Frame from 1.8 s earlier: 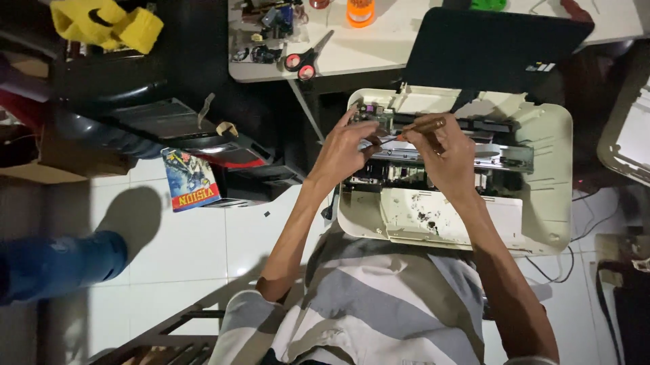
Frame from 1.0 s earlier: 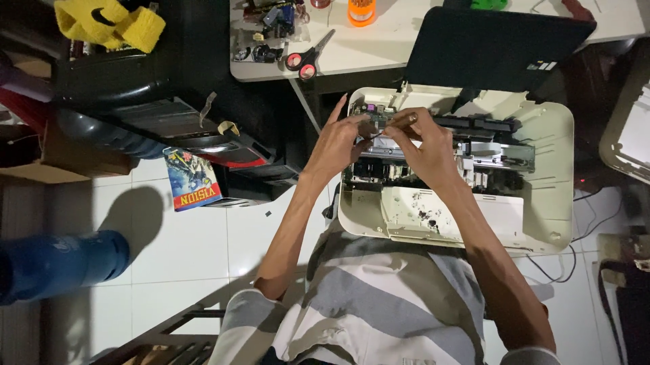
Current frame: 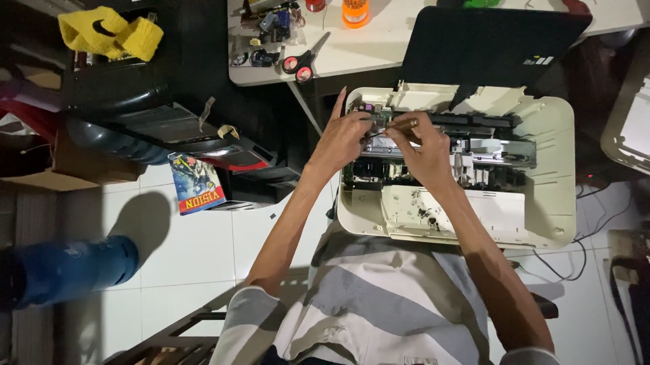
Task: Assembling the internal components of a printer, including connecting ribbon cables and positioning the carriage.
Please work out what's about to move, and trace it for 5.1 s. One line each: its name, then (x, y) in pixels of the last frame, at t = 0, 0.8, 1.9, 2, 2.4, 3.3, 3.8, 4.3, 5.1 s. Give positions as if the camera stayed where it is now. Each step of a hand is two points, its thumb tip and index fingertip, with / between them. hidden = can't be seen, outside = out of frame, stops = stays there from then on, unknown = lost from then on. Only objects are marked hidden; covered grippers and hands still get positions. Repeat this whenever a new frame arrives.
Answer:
small brown screwdriver: (402, 125) (399, 127) (376, 127) (375, 127) (373, 125) (374, 124) (373, 123) (372, 122) hidden
left hand: (363, 126)/(368, 128) (356, 119)/(365, 110) (360, 138)/(368, 121) (360, 138)/(369, 121) (358, 137)/(368, 120) (357, 133)/(366, 123) (357, 133)/(367, 123) (362, 131)/(365, 121) (359, 131)/(351, 97)
right hand: (390, 128)/(395, 120) (386, 132)/(389, 123) (368, 135)/(369, 121) (367, 135)/(369, 122) (364, 133)/(366, 120) (363, 131)/(367, 119) (363, 130)/(367, 116) (359, 130)/(368, 118) (366, 126)/(363, 108)

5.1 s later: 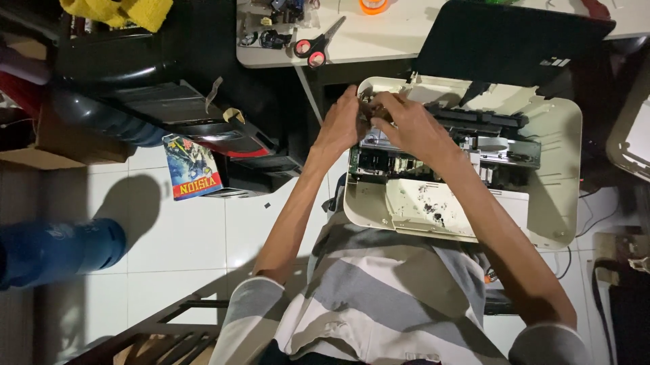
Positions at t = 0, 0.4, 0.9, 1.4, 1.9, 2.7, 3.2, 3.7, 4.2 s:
left hand: (366, 122)/(359, 88) (371, 122)/(361, 85) (377, 120)/(360, 83) (375, 114)/(362, 88) (382, 118)/(364, 88) (369, 122)/(367, 102) (371, 124)/(368, 108) (369, 124)/(361, 95) (371, 122)/(369, 107)

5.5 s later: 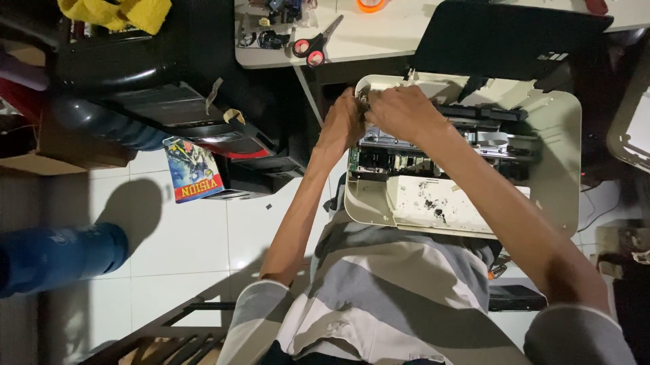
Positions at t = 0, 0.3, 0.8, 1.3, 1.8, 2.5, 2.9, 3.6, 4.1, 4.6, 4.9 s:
left hand: (364, 119)/(358, 96) (367, 123)/(361, 101) (364, 118)/(362, 103) (367, 117)/(364, 103) (364, 117)/(364, 105) (365, 119)/(368, 110) (367, 118)/(368, 105) (368, 120)/(363, 100) (370, 121)/(355, 94) (369, 118)/(352, 91) (367, 120)/(357, 96)
right hand: (373, 116)/(376, 105) (375, 115)/(382, 106) (372, 113)/(379, 108) (375, 114)/(369, 90) (372, 115)/(377, 102) (375, 114)/(377, 106) (375, 113)/(379, 108) (373, 115)/(372, 101) (377, 114)/(371, 99) (373, 115)/(376, 107) (369, 117)/(373, 100)

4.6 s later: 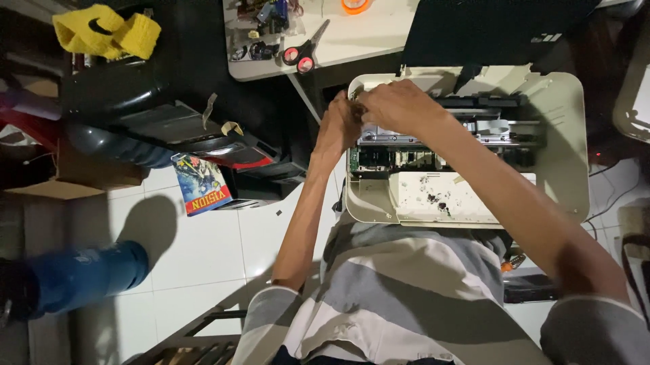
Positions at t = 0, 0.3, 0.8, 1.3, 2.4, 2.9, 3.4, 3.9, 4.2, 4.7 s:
left hand: (367, 118)/(349, 92) (365, 119)/(353, 97) (361, 121)/(362, 106) (362, 122)/(365, 110) (358, 120)/(361, 110) (358, 120)/(364, 109) (358, 121)/(364, 109) (360, 116)/(363, 101) (354, 115)/(354, 103) (365, 114)/(364, 109)

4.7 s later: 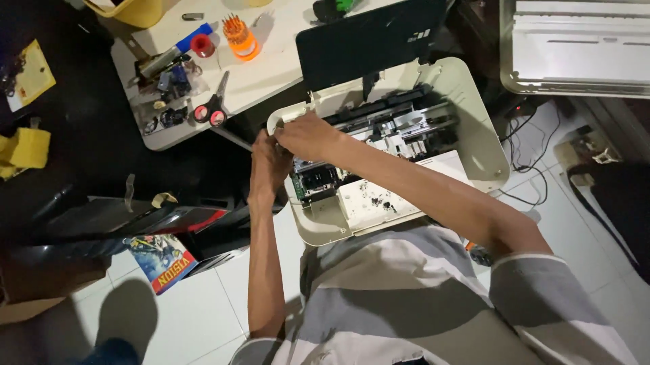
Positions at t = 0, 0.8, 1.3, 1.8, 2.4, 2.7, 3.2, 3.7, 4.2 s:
left hand: (287, 146)/(286, 141) (291, 153)/(289, 140) (284, 155)/(285, 143) (281, 157)/(279, 134) (279, 154)/(276, 126) (279, 156)/(277, 125) (287, 151)/(290, 131) (350, 166)/(350, 138) (349, 163)/(352, 137)
right hand: (293, 139)/(281, 131) (292, 140)/(295, 144) (295, 142)/(301, 144) (288, 141)/(299, 146) (292, 143)/(300, 146) (294, 140)/(306, 146) (351, 126)/(350, 119) (461, 109)/(466, 113) (472, 111)/(473, 122)

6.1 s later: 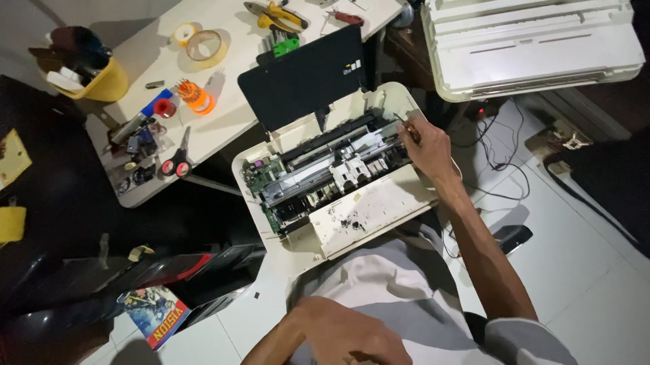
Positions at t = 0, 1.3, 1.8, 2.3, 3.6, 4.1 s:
small brown screwdriver: (410, 130) (418, 135) (418, 133) (437, 120) (442, 139) (455, 144)
left hand: (313, 350)/outside outside/(445, 362) unknown
right hand: (398, 127)/(406, 129) (400, 130)/(408, 133) (411, 131)/(416, 134) (423, 115)/(429, 120) (432, 141)/(441, 145) (441, 143)/(448, 142)

